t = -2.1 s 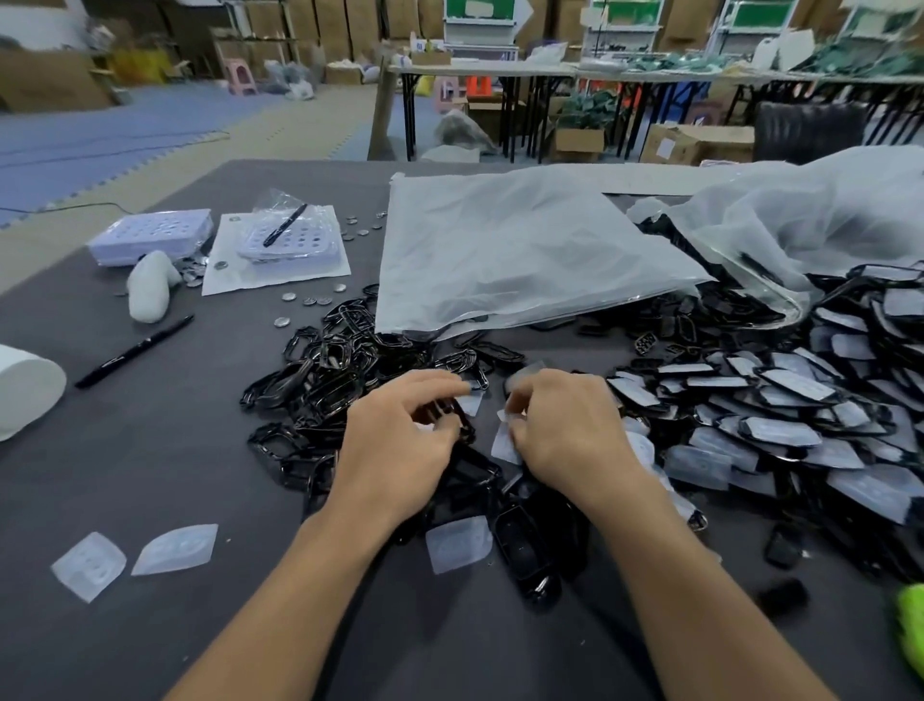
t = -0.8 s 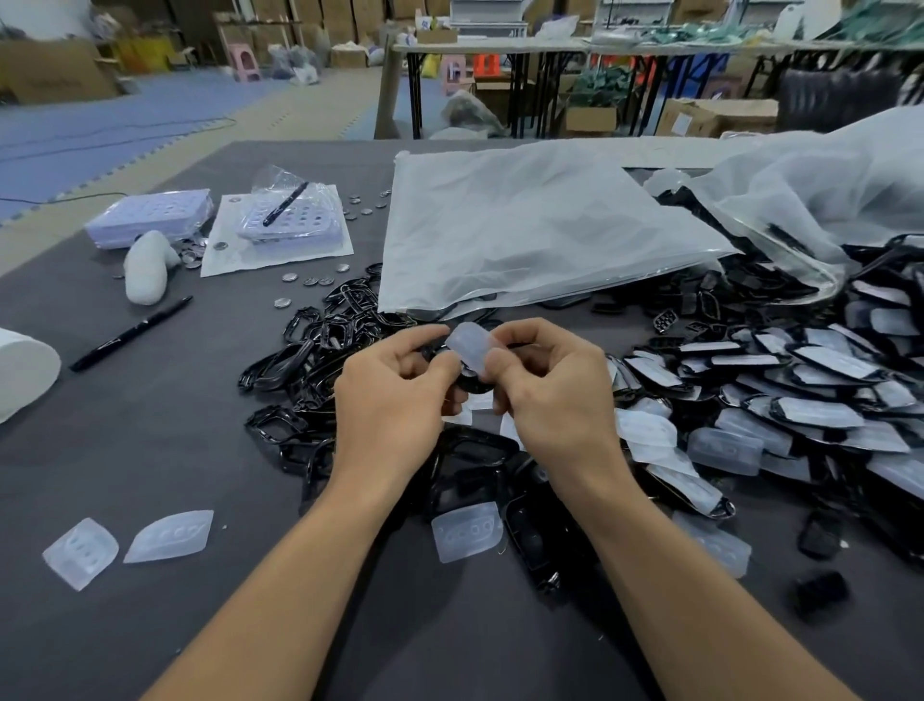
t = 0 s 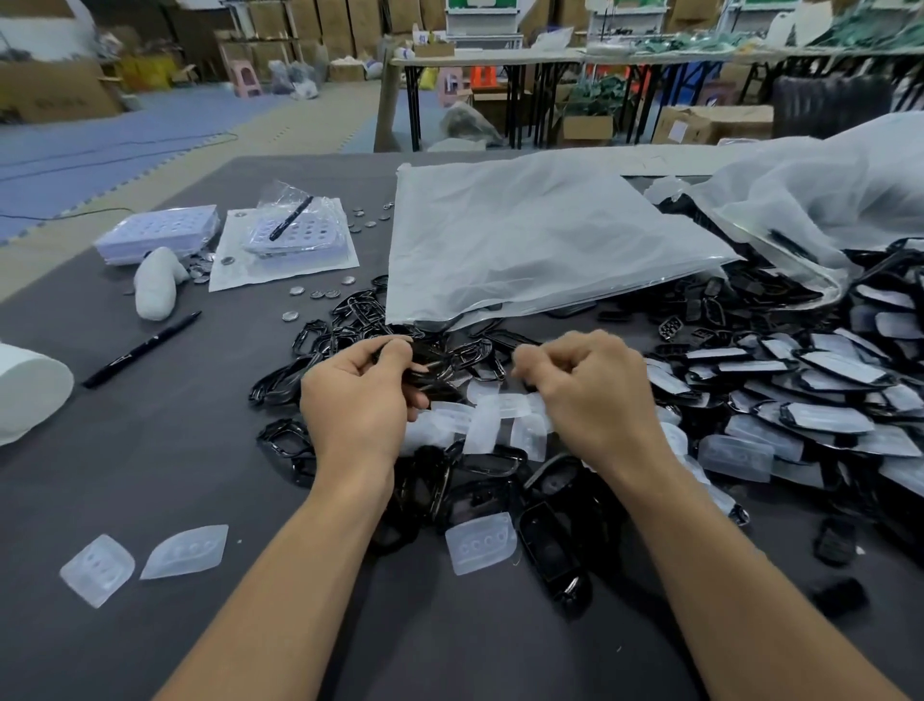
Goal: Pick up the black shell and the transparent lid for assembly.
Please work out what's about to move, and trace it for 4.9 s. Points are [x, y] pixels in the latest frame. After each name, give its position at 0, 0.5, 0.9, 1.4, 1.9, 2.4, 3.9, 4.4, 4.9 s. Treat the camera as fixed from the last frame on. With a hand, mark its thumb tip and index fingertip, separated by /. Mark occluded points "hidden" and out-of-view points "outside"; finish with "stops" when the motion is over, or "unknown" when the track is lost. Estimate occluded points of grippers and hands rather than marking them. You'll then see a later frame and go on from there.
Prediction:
black key fob shell: [414, 367] [414, 364] [411, 363] [414, 372] [440, 368] [479, 385] [472, 387] [494, 373] [487, 361]
small black plastic insert: hidden hidden hidden hidden hidden [499, 379] [486, 379] [495, 371] [488, 361]
left hand: [400, 345]/[414, 344] [399, 344]/[412, 341] [392, 342]/[407, 339] [404, 351]/[418, 347] [429, 357]/[438, 344] [463, 371]/[458, 353] [470, 378]/[472, 350] stops
right hand: [520, 350]/[517, 373] [529, 370]/[518, 362] [517, 359]/[509, 351] [529, 343]/[517, 346] [535, 321]/[537, 324] [498, 364]/[505, 364] [497, 387]/[479, 366] [492, 376]/[498, 368] [487, 361]/[488, 363]

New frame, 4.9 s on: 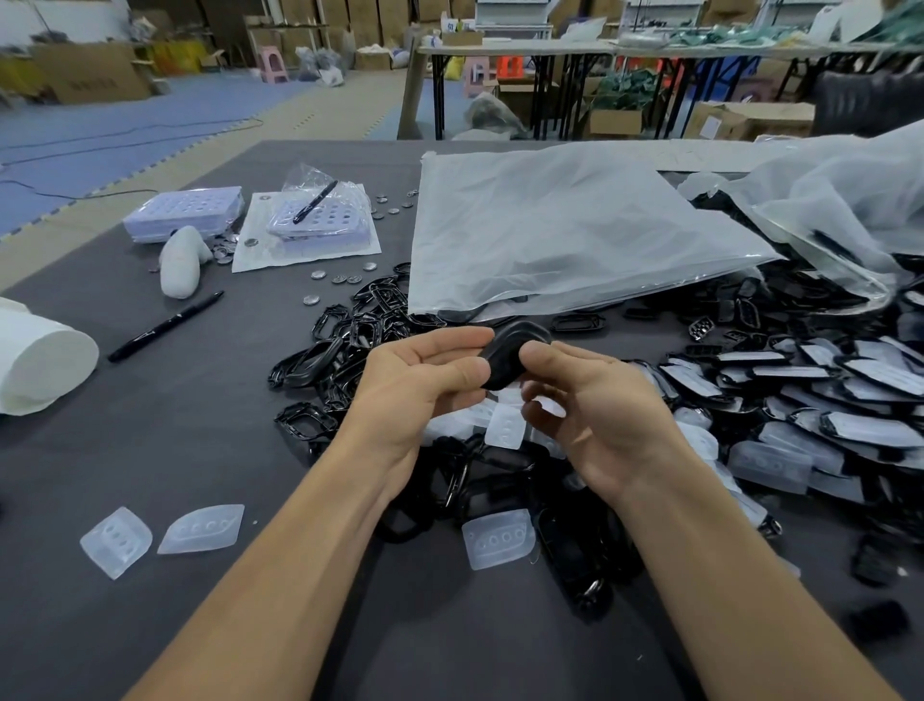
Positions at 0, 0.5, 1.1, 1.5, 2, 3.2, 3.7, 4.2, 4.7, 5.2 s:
black key fob shell: [510, 353] [509, 338] [443, 364] [464, 372] [470, 366] [474, 371] [478, 374] [480, 375] [486, 362] [493, 366]
translucent plastic lid: [505, 426] [505, 426] [509, 388] [512, 360] [493, 369] [507, 358] [545, 351] [519, 365] [529, 343] [492, 358]
small black plastic insert: [511, 353] [509, 338] [443, 364] [464, 372] [470, 366] [474, 371] [478, 374] [480, 375] [486, 362] hidden
left hand: [490, 374]/[495, 342] [484, 327]/[487, 351] [442, 353]/[447, 354] [465, 361]/[479, 358] [479, 353]/[491, 341] [475, 359]/[486, 344] [478, 362]/[487, 345] [478, 365]/[492, 359] [476, 398]/[508, 355] [455, 351]/[513, 344]
right hand: [510, 353]/[511, 355] [516, 350]/[516, 335] [488, 407]/[514, 419] [501, 367]/[518, 374] [496, 358]/[484, 357] [513, 353]/[517, 337] [535, 371]/[534, 359] [523, 381]/[509, 332] [523, 364]/[536, 334] [498, 348]/[496, 360]

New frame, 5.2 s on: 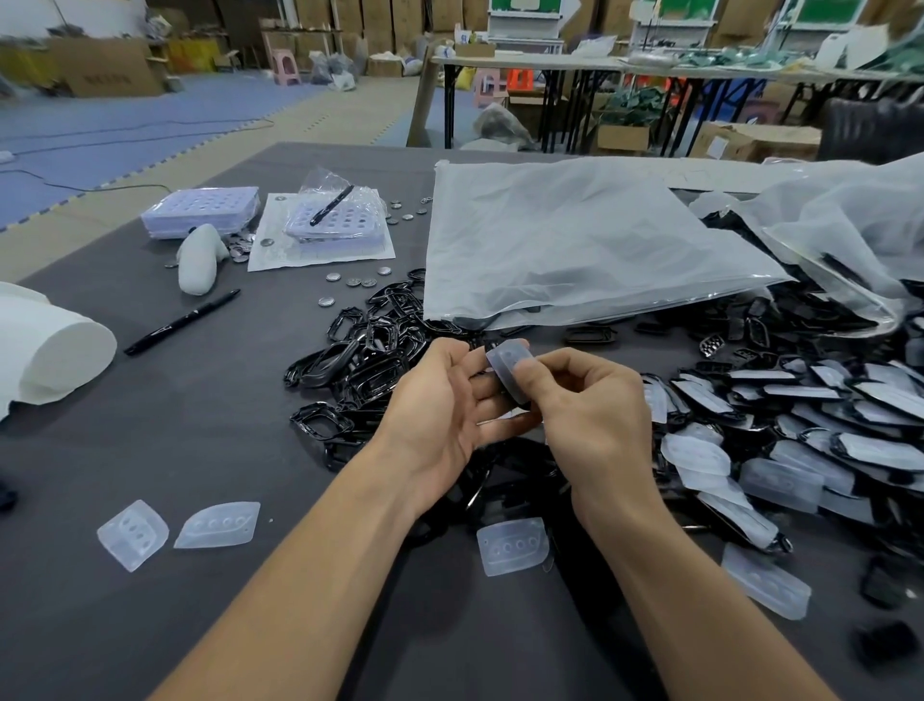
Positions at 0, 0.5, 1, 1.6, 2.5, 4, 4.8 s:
black key fob shell: [508, 374] [513, 375] [520, 376] [494, 367] [507, 373] [622, 385] [691, 411]
translucent plastic lid: [510, 366] [516, 369] [523, 371] [495, 365] [507, 373] [620, 383] [692, 408]
left hand: [471, 358]/[529, 353] [491, 367]/[540, 364] [506, 374]/[550, 365] [486, 365]/[511, 346] [497, 364]/[506, 352] [516, 355]/[526, 351] [442, 375]/[453, 336]
right hand: [515, 356]/[512, 368] [528, 360]/[532, 397] [538, 359]/[546, 404] [506, 376]/[510, 382] [523, 358]/[512, 378] [624, 410]/[604, 365] [550, 379]/[530, 368]

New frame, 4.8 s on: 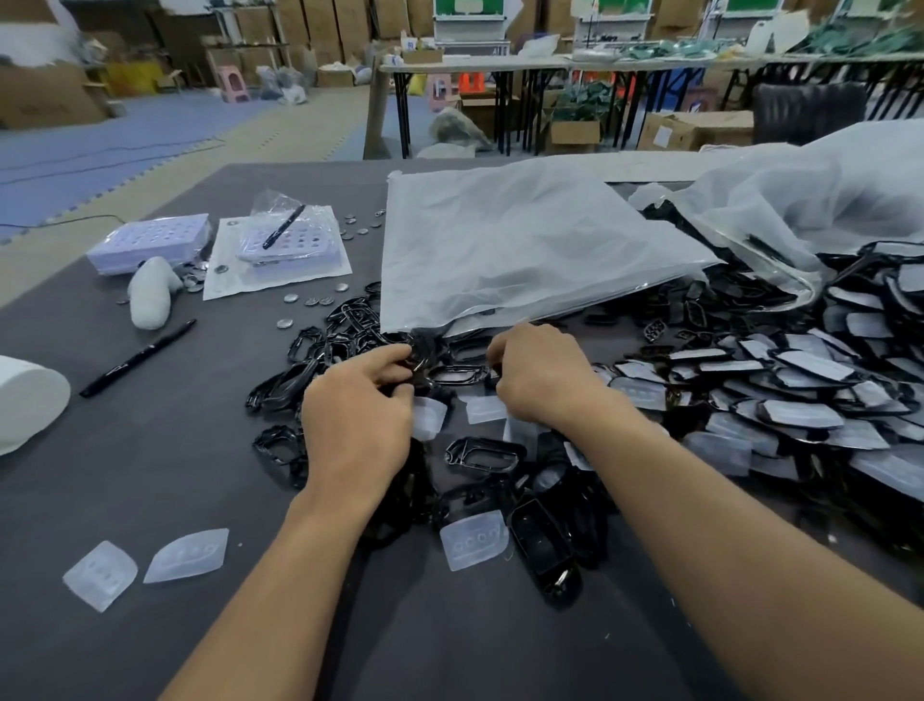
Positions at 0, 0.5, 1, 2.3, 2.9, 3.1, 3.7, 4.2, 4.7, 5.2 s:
black key fob shell: [419, 361] [392, 345] [409, 361] [422, 367] [430, 374] [428, 380] [453, 383] [481, 383] [468, 378] [452, 388]
small black plastic insert: hidden hidden hidden hidden hidden [509, 366] [489, 396] [488, 381] [486, 365] [465, 383]
flat white plastic zip bag: [520, 244] [520, 244] [520, 244] [489, 206] [519, 244] stops
left hand: [403, 386]/[410, 347] [391, 351]/[353, 298] [385, 353]/[388, 323] [395, 357]/[404, 328] [406, 362]/[412, 334] [403, 366]/[408, 332] [439, 365]/[444, 351] [477, 362]/[495, 370] [449, 368]/[475, 355] [442, 363]/[466, 361]
right hand: [508, 379]/[489, 370] [486, 403]/[494, 398] [454, 434]/[464, 441] [580, 222]/[575, 196] [556, 348]/[528, 318] [524, 379]/[484, 361] [486, 398]/[468, 332] [484, 373]/[489, 343] [492, 353]/[491, 332] [479, 369]/[471, 361]

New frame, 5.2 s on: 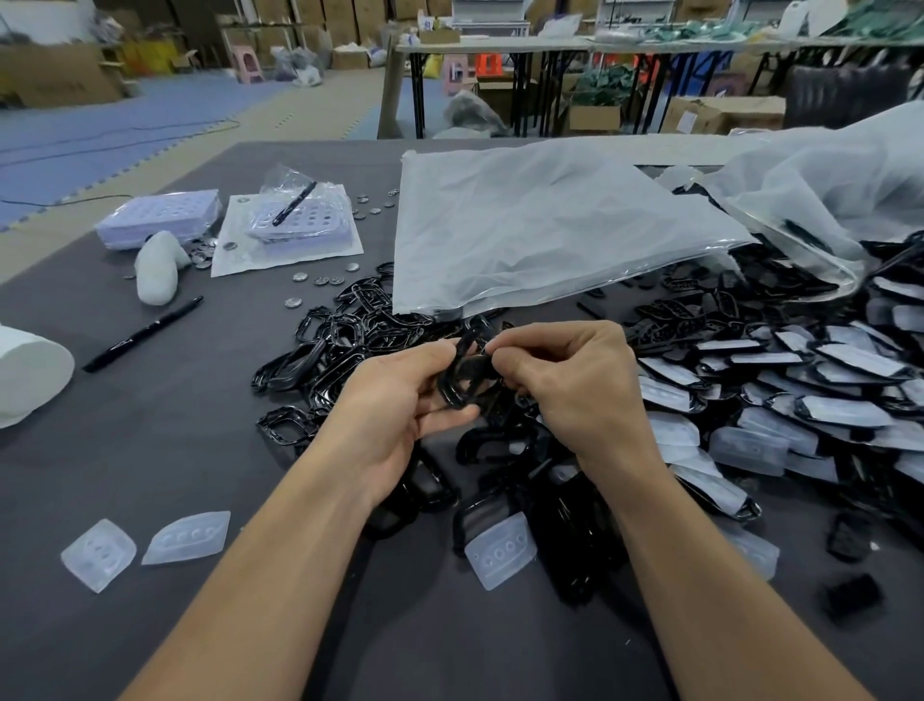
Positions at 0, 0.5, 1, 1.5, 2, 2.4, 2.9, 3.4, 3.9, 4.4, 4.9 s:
black key fob shell: [465, 373] [452, 375] [457, 354] [462, 340] [471, 357] [475, 359] [458, 372] [456, 364] [483, 355] [475, 344] [467, 361]
small black plastic insert: [479, 367] [474, 372] [498, 347] [486, 337] [483, 347] [486, 347] [461, 366] [456, 360] [483, 355] [475, 346] [467, 361]
left hand: [455, 346]/[481, 344] [452, 345]/[470, 344] [447, 339]/[461, 342] [446, 351]/[453, 329] [479, 394]/[481, 356] [480, 384]/[498, 355] [475, 368]/[480, 362] [463, 365]/[475, 343] [460, 346]/[466, 336] [427, 337]/[471, 322] [470, 360]/[482, 339]
right hand: [495, 353]/[486, 344] [493, 362]/[478, 361] [517, 341]/[506, 335] [504, 347]/[501, 340] [496, 344]/[498, 365] [477, 364]/[492, 360] [467, 392]/[474, 377] [473, 373]/[474, 369] [506, 366]/[485, 348] [499, 347]/[500, 337] [495, 347]/[476, 351]

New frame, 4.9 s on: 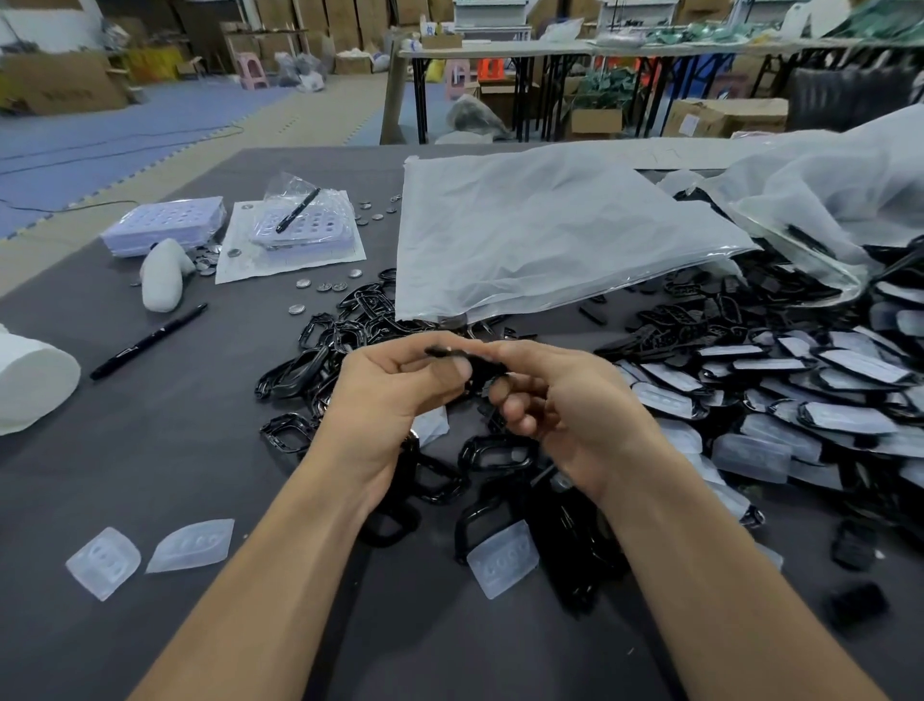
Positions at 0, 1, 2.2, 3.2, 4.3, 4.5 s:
black key fob shell: [469, 369] [381, 338] [451, 365] [453, 363] [453, 359] [441, 360]
small black plastic insert: [469, 369] [381, 338] [451, 365] hidden [453, 359] [441, 360]
translucent plastic lid: hidden [421, 393] [510, 358] [455, 356] [494, 362] [477, 358]
left hand: [471, 368]/[483, 347] [379, 338]/[383, 334] [457, 369]/[464, 345] [468, 353]/[477, 360] [458, 362]/[470, 357] [449, 362]/[435, 326]
right hand: [496, 354]/[477, 358] [440, 390]/[446, 415] [502, 368]/[509, 347] [471, 344]/[471, 383] [489, 353]/[499, 358] [483, 352]/[492, 360]

